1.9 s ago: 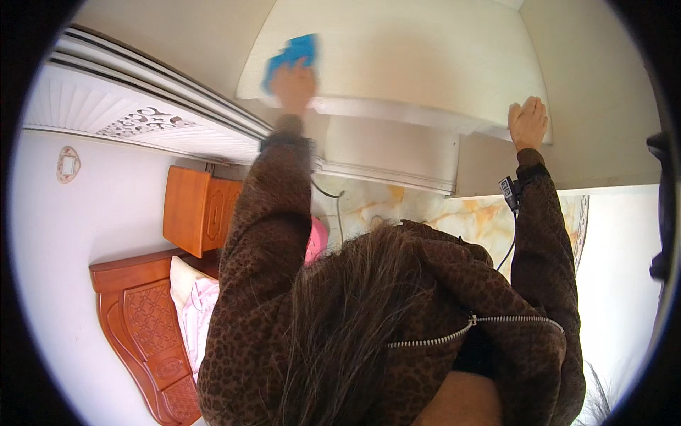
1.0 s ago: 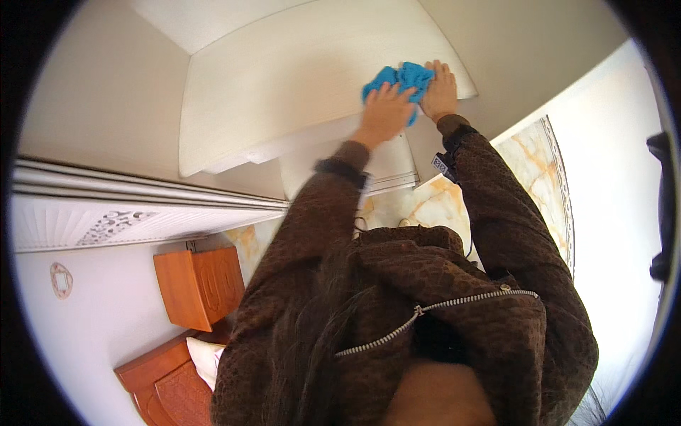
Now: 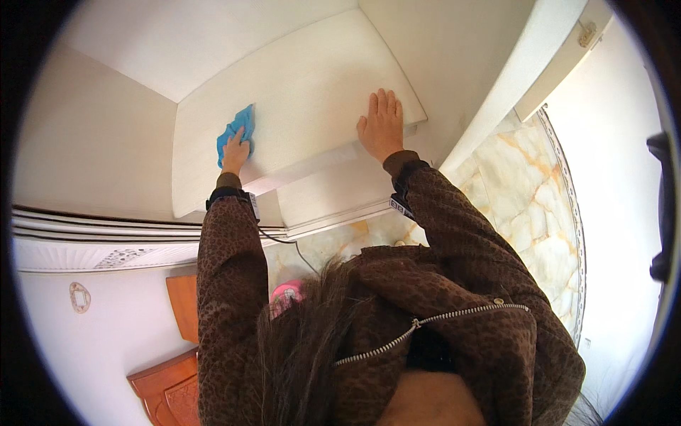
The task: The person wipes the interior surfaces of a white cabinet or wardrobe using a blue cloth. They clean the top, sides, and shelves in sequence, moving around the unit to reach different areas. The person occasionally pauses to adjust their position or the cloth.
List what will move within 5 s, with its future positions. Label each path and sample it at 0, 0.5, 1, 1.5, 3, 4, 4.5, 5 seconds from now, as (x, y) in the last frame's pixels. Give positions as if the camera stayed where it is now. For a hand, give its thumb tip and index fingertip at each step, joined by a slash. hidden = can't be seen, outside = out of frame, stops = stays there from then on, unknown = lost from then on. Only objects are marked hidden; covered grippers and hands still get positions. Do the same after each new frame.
blue cleaning cloth: (236, 130) (333, 96) (328, 86) (224, 134) (267, 57) (364, 49) (317, 55) (198, 114)
left hand: (248, 140)/(245, 124) (331, 117)/(338, 97) (337, 105)/(340, 86) (232, 141)/(229, 129) (275, 69)/(278, 57) (352, 65)/(369, 55) (319, 76)/(330, 60) (210, 118)/(207, 110)
right hand: (363, 118)/(376, 93) (362, 117)/(376, 94) (362, 116)/(375, 92) (363, 117)/(378, 93) (334, 111)/(354, 83) (314, 105)/(331, 75) (318, 103)/(337, 77) (299, 121)/(305, 88)

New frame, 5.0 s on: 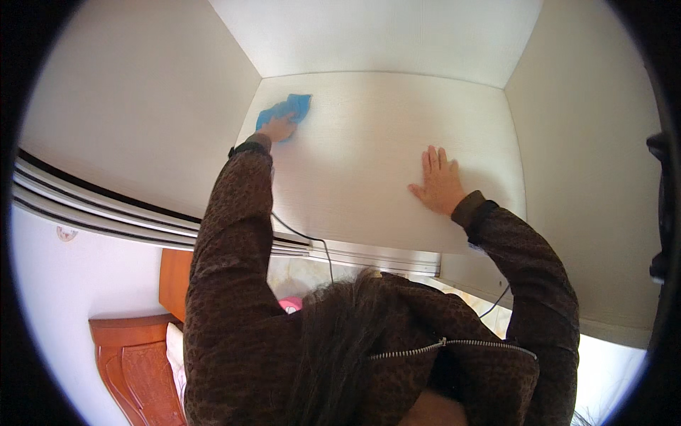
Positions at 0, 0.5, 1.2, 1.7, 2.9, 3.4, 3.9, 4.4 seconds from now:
blue cleaning cloth: (284, 112) (388, 101) (260, 23) outside hidden hidden hidden hidden
left hand: (299, 126)/(295, 111) (391, 122)/(398, 109) (255, 46)/(257, 32) outside unknown
right hand: (411, 186)/(428, 152) (395, 189)/(413, 153) (394, 195)/(413, 161) (366, 213)/(386, 174) unknown

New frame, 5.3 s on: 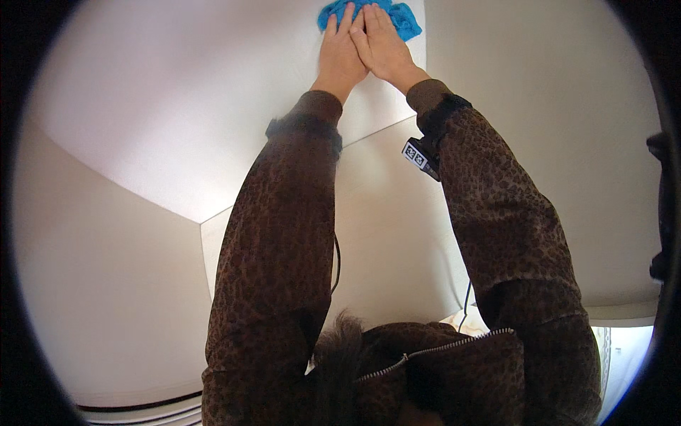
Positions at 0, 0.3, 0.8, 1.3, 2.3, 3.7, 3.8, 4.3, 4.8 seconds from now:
blue cleaning cloth: (369, 17) (416, 69) (368, 215) (280, 257) outside outside outside outside outside
left hand: (379, 49)/(371, 12) (404, 100)/(417, 71) (363, 238)/(372, 218) (290, 290)/(288, 268) (487, 48)/outside outside outside outside (442, 1)/outside
right hand: (354, 29)/(365, 9) (384, 68)/(406, 69) (347, 194)/(366, 204) (266, 257)/(259, 260) (555, 26)/outside outside outside outside outside

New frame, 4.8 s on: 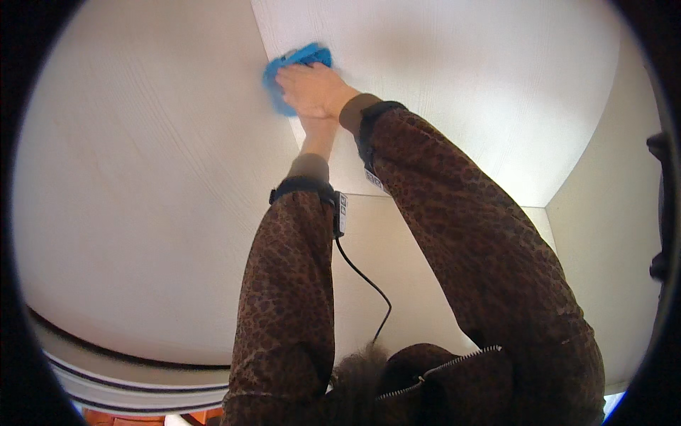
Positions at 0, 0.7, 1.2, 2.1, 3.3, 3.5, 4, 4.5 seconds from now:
blue cleaning cloth: (294, 72) (367, 56) (474, 98) (405, 172) (94, 259) (95, 261) (87, 236) (102, 246)
left hand: (334, 94)/(318, 78) (422, 93)/(399, 55) (462, 142)/(481, 98) (386, 178)/(400, 169) (134, 279)/(107, 261) (132, 282)/(106, 262) (118, 258)/(97, 238) (122, 281)/(106, 259)
right hand: (286, 100)/(283, 81) (361, 76)/(359, 52) (432, 109)/(479, 81) (385, 159)/(399, 151) (104, 314)/(94, 268) (98, 307)/(93, 262) (90, 275)/(87, 217) (104, 282)/(100, 240)

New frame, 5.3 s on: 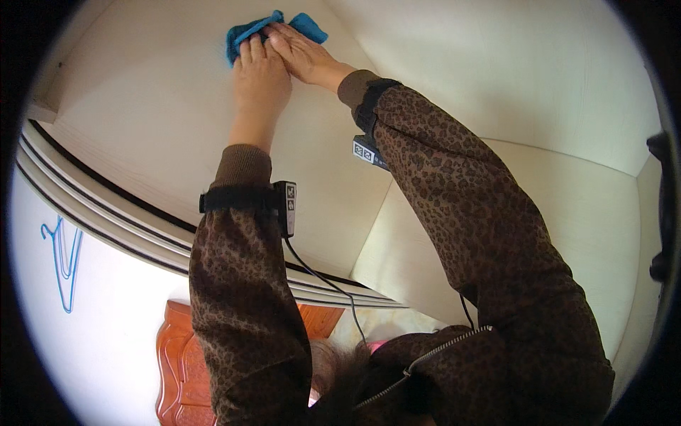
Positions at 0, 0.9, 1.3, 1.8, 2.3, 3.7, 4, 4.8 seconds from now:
blue cleaning cloth: (273, 33) (370, 44) (330, 38) (283, 104) (336, 110) (330, 122) (291, 105) (276, 18)
left hand: (277, 59)/(268, 35) (362, 60)/(363, 47) (324, 58)/(323, 43) (284, 133)/(274, 112) (336, 134)/(332, 119) (332, 133)/(327, 125) (299, 126)/(287, 108) (284, 35)/(272, 20)
right hand: (272, 47)/(266, 29) (372, 45)/(369, 46) (324, 52)/(324, 43) (286, 120)/(273, 105) (341, 120)/(332, 112) (331, 138)/(329, 134) (295, 119)/(289, 105) (282, 25)/(278, 21)

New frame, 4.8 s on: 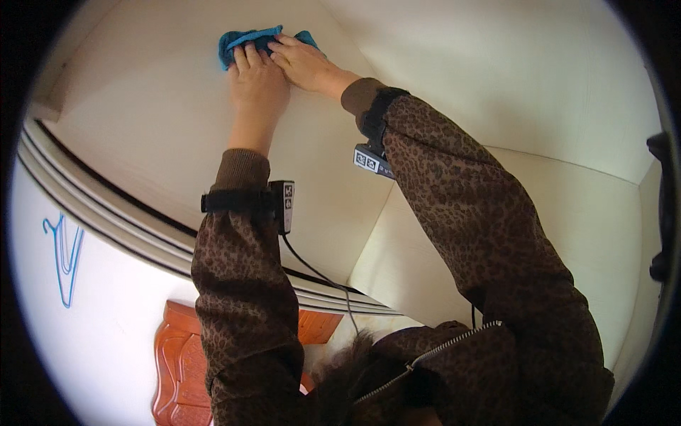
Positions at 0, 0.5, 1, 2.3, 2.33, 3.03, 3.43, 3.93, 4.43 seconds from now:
blue cleaning cloth: (266, 45) (344, 39) (361, 150) (310, 187) (316, 194) (500, 232) hidden hidden hidden
left hand: (278, 72)/(259, 48) (342, 63)/(343, 37) (359, 182)/(360, 159) (325, 217)/(315, 195) (330, 223)/(320, 201) (475, 241)/(488, 204) unknown
right hand: (273, 58)/(272, 46) (345, 66)/(346, 40) (365, 183)/(363, 161) (329, 214)/(325, 198) (334, 222)/(331, 205) (487, 241)/(485, 229) unknown

